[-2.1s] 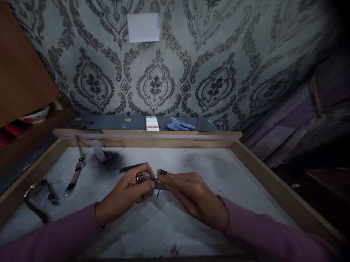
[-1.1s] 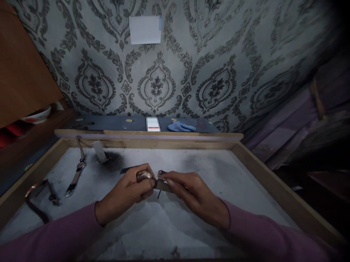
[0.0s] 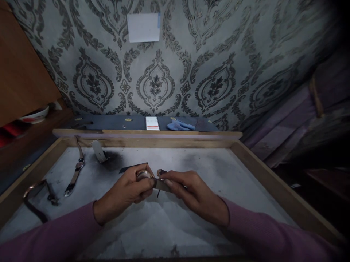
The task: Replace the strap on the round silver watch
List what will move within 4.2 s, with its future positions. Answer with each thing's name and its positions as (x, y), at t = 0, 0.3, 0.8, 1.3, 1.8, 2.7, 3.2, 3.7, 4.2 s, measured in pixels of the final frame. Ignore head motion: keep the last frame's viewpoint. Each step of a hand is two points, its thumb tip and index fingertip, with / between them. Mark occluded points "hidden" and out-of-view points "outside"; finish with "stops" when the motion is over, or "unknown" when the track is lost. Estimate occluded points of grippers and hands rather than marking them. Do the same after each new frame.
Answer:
right hand: (166, 182)/(162, 192) (166, 181)/(159, 187) (167, 183)/(158, 186) (167, 182)/(157, 183) (166, 182)/(157, 185) (165, 182)/(156, 185) (164, 182)/(158, 191) (166, 181)/(157, 187) (167, 182)/(157, 184)

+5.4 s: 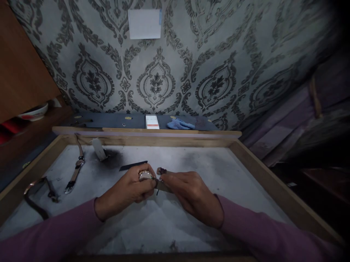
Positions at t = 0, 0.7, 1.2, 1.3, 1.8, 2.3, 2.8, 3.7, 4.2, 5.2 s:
round silver watch case: (145, 175) (145, 176) (146, 176) (146, 176) (144, 175) (143, 172) (144, 173) (151, 176) stops
long tapered leather strap half: (162, 186) (162, 186) (163, 187) (163, 187) (163, 187) (164, 186) (172, 195) (196, 178) (197, 176) hidden
thin silver pin tool: (159, 180) (159, 180) (159, 180) (159, 180) (160, 178) (164, 170) (169, 179) (190, 167) (193, 162) (174, 165)
right hand: (170, 183)/(159, 185) (167, 182)/(159, 188) (171, 184)/(158, 183) (172, 184)/(158, 182) (170, 183)/(161, 184) (166, 174)/(167, 183) (161, 183)/(170, 189) (187, 172)/(194, 176) (188, 166)/(193, 170) (168, 166)/(171, 175)

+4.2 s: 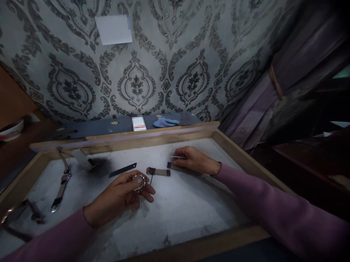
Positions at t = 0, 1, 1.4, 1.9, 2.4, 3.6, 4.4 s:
round silver watch case: (139, 182) (139, 180) (141, 187) (153, 195) stops
leather strap half with buckle: (159, 172) (159, 172) (153, 171) (155, 172) (154, 173) (151, 172) (149, 173)
thin silver pin tool: (178, 157) (158, 163) (164, 168) (163, 169) (164, 170) (164, 165) (162, 169)
left hand: (148, 177)/(146, 183) (149, 181)/(144, 185) (149, 190)/(144, 192) (145, 184)/(141, 187) (146, 174)/(149, 170) (153, 172)/(146, 172) (152, 175)/(155, 168)
right hand: (174, 162)/(179, 164) (152, 165)/(157, 173) (161, 172)/(161, 171) (161, 174)/(162, 173) (160, 174)/(164, 178) (154, 168)/(160, 177) (151, 176)/(157, 176)

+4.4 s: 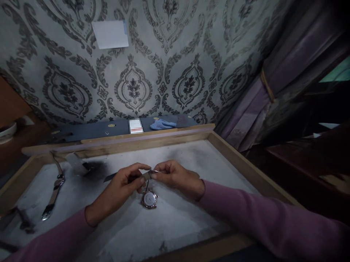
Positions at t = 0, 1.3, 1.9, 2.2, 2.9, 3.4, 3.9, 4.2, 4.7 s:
round silver watch case: (149, 199) (149, 199) (149, 199) (149, 199) (149, 199) (149, 200) (154, 193) stops
thin silver pin tool: (157, 172) (160, 170) (162, 185) (164, 188) (164, 186) (156, 193) (160, 189) (161, 189) (161, 176)
left hand: (148, 179)/(151, 171) (145, 180)/(147, 172) (145, 183)/(143, 180) stops
right hand: (146, 179)/(153, 180) (152, 174)/(152, 177) (163, 188)/(157, 192) (165, 192)/(159, 194) (165, 193)/(161, 195) (149, 209)/(149, 192) (153, 202)/(157, 188) (147, 204)/(158, 188) (162, 181)/(158, 182)

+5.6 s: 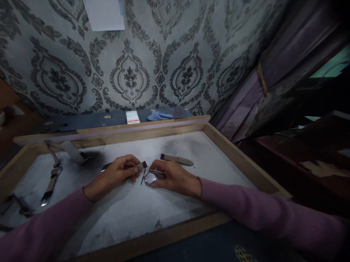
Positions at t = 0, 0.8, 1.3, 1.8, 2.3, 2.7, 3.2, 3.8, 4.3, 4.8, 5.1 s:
round silver watch case: (151, 178) (152, 183) (153, 179) (153, 179) (153, 179) (153, 179) (153, 180) (151, 179) (149, 176) (141, 163) (141, 165)
leather strap half with buckle: (140, 167) (140, 167) (140, 168) (140, 170) (138, 162) (132, 163) (133, 167) (136, 171) (134, 173) (130, 165) (127, 163)
thin silver pin tool: (157, 172) (158, 174) (159, 166) (151, 163) (151, 160) (153, 156) (151, 164) (148, 163) (148, 163) hidden hidden
left hand: (143, 171)/(140, 168) (144, 170)/(141, 169) (143, 172)/(143, 172) (143, 171)/(140, 168) (143, 161)/(140, 161) (140, 164)/(134, 167) (139, 166)/(133, 170) (140, 170)/(135, 172) (140, 174)/(135, 174) (134, 165)/(129, 167) (132, 161)/(125, 164)
right hand: (151, 185)/(151, 176) (150, 184)/(157, 183) (152, 172)/(153, 173) (142, 170)/(150, 173) (142, 161)/(148, 168) (155, 160)/(147, 157) (151, 171)/(155, 168) (150, 186)/(150, 175) (148, 173)/(149, 175) (143, 162)/(146, 161) (142, 170)/(142, 160)

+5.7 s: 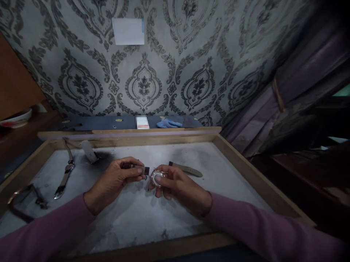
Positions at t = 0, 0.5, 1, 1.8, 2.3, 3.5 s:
leather strap half with buckle: (142, 170) (142, 169) (146, 176) (143, 178) (144, 176) (146, 177)
left hand: (147, 169)/(144, 167) (146, 167)/(143, 167) (149, 173)/(147, 175) (149, 178)/(146, 183) (148, 179)/(142, 184) (149, 178)/(149, 184)
right hand: (153, 177)/(154, 178) (150, 176)/(148, 175) (149, 175)/(151, 177) (154, 184)/(154, 184) (152, 182)/(155, 185) (151, 180)/(157, 184)

